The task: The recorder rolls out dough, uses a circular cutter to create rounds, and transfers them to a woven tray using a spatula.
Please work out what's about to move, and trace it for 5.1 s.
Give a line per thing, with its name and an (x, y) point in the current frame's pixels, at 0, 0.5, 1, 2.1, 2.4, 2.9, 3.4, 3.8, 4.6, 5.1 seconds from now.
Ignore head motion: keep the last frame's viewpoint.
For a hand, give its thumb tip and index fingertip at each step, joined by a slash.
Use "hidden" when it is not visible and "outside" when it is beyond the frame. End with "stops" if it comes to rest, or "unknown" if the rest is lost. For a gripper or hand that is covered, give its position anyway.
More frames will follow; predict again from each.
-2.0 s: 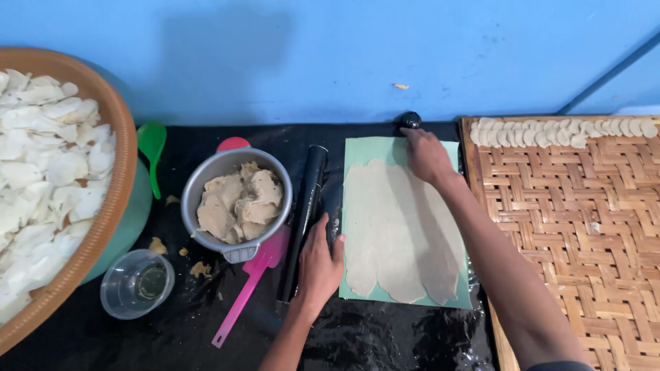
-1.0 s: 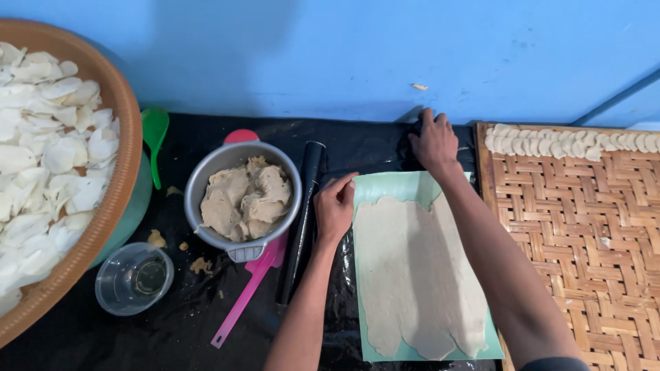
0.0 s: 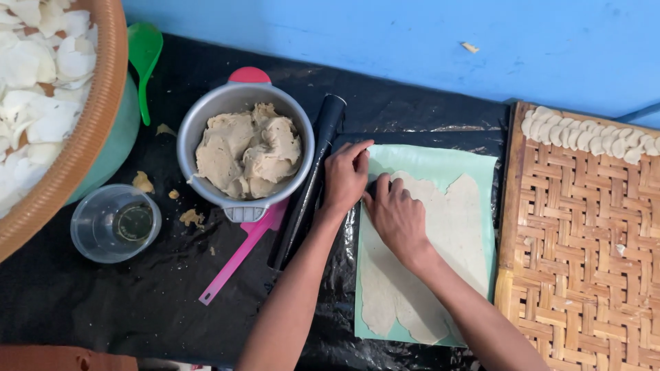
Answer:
small black round dough cutter: (376, 190) (396, 187) (402, 190) (429, 195) (425, 195) (424, 194) (381, 220) (374, 213) (401, 217) (398, 214)
right hand: (362, 198)/(385, 187) (384, 194)/(402, 177) (393, 198)/(411, 180) (420, 206)/(432, 182) (413, 202)/(434, 184) (413, 197)/(434, 192) (373, 228)/(393, 208) (360, 220)/(383, 213) (390, 226)/(410, 209) (383, 221)/(405, 213)

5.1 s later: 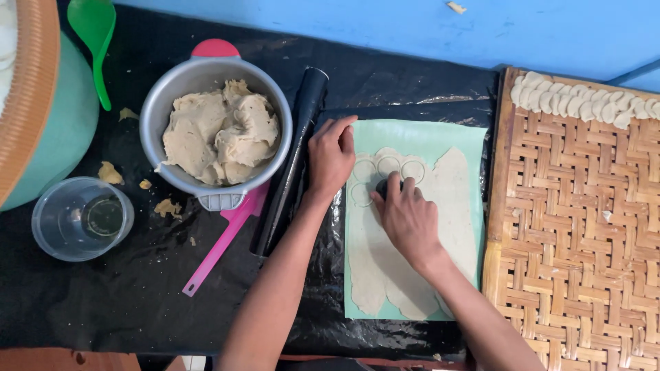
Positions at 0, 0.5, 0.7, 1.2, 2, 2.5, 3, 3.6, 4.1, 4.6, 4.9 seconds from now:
small black round dough cutter: (386, 189) (415, 198) (411, 195) (410, 197) (431, 185) (437, 185) (454, 171) (453, 171) (469, 201) (457, 197) (458, 196)
right hand: (370, 197)/(393, 187) (402, 205)/(427, 188) (396, 198)/(422, 188) (402, 200)/(425, 194) (420, 187)/(445, 180) (430, 188)/(452, 180) (441, 173)/(465, 166) (439, 172)/(464, 167) (458, 206)/(484, 192) (446, 199)/(472, 197) (445, 199)/(470, 194)

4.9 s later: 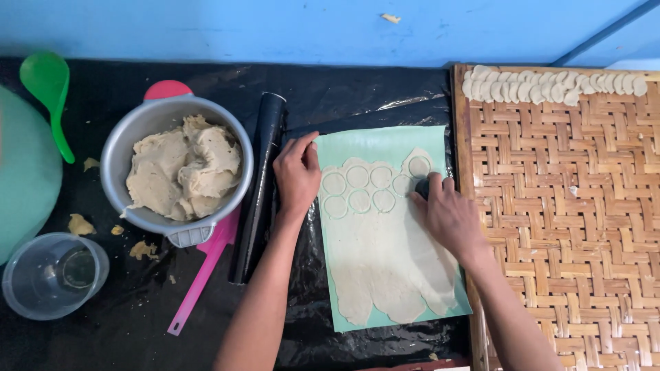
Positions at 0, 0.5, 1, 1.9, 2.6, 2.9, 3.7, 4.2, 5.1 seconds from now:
small black round dough cutter: (425, 188) (341, 231) (332, 231) (357, 221) (375, 219) (386, 228) (384, 227) (408, 210) (427, 204)
right hand: (413, 193)/(436, 184) (331, 244)/(347, 220) (321, 238)/(341, 216) (344, 230)/(363, 209) (360, 230)/(379, 213) (375, 236)/(394, 215) (372, 234)/(392, 220) (396, 216)/(420, 200) (411, 209)/(429, 199)

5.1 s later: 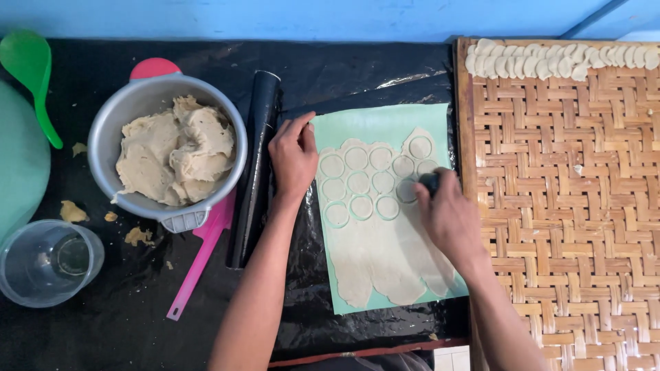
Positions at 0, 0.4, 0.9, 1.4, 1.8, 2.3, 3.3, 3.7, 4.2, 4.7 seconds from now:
green plastic sheet with rolled dough: (389, 206) (389, 206) (390, 204) (389, 205) (390, 204) (389, 204) (388, 197) (382, 162) (374, 159) (374, 159)
small black round dough cutter: (429, 183) (437, 195) (432, 194) (433, 193) (417, 211) (412, 209) (416, 304) (406, 253) (333, 200) (331, 197)
right hand: (412, 189)/(431, 178) (424, 201)/(450, 185) (417, 201)/(441, 194) (420, 198)/(444, 187) (405, 217)/(426, 200) (400, 218)/(423, 205) (410, 310)/(424, 285) (397, 259)/(420, 248) (320, 211)/(341, 189) (318, 208)/(339, 189)

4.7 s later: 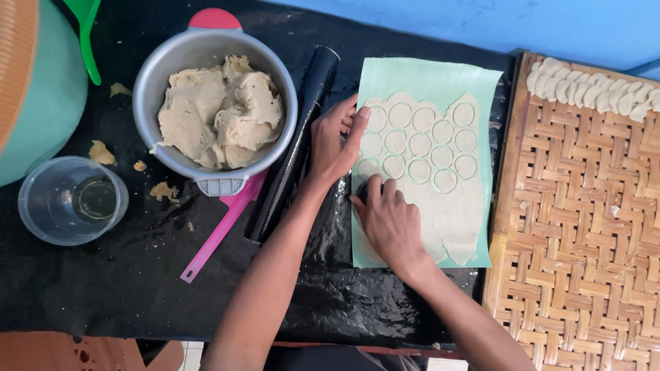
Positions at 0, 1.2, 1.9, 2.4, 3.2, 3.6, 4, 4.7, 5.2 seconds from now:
small black round dough cutter: (367, 192) (392, 192) (432, 207) (420, 196) (412, 211) (372, 223) (370, 220) (379, 249) (375, 248)
right hand: (351, 200)/(377, 185) (380, 198)/(405, 189) (417, 212)/(446, 193) (406, 200)/(433, 194) (396, 214)/(421, 203) (356, 229)/(383, 216) (357, 228)/(381, 211) (367, 259)/(390, 239) (363, 261)/(382, 239)

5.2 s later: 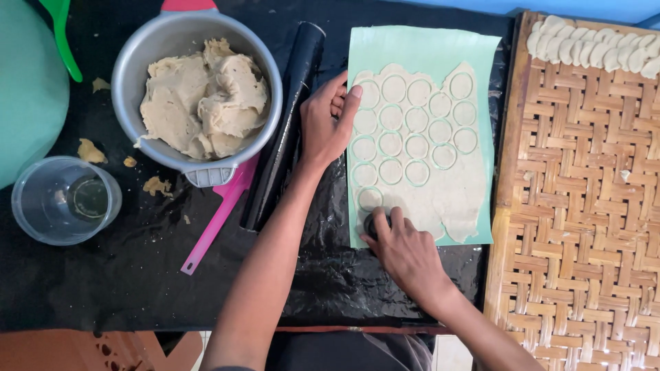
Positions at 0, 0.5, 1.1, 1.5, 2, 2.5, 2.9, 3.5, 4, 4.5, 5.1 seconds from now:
small black round dough cutter: (374, 224) (375, 227) (394, 196) (393, 198) (433, 198) (421, 198) (421, 198) (452, 187) (442, 183) (444, 183) (473, 169)
left hand: (359, 88)/(354, 68) (360, 89)/(354, 67) (361, 90)/(357, 70) (361, 90)/(356, 70) (360, 89)/(355, 69) (360, 90)/(356, 69) (361, 91)/(353, 73) (360, 91)/(354, 73) (344, 91)/(354, 68) (351, 89)/(353, 85) (351, 92)/(353, 88)
right hand: (363, 237)/(381, 213) (365, 239)/(385, 216) (381, 202)/(408, 191) (381, 208)/(404, 190) (419, 204)/(443, 187) (407, 200)/(437, 198) (407, 206)/(431, 193) (437, 193)/(464, 178) (427, 191)/(453, 178) (429, 190)/(454, 175) (456, 174)/(486, 166)

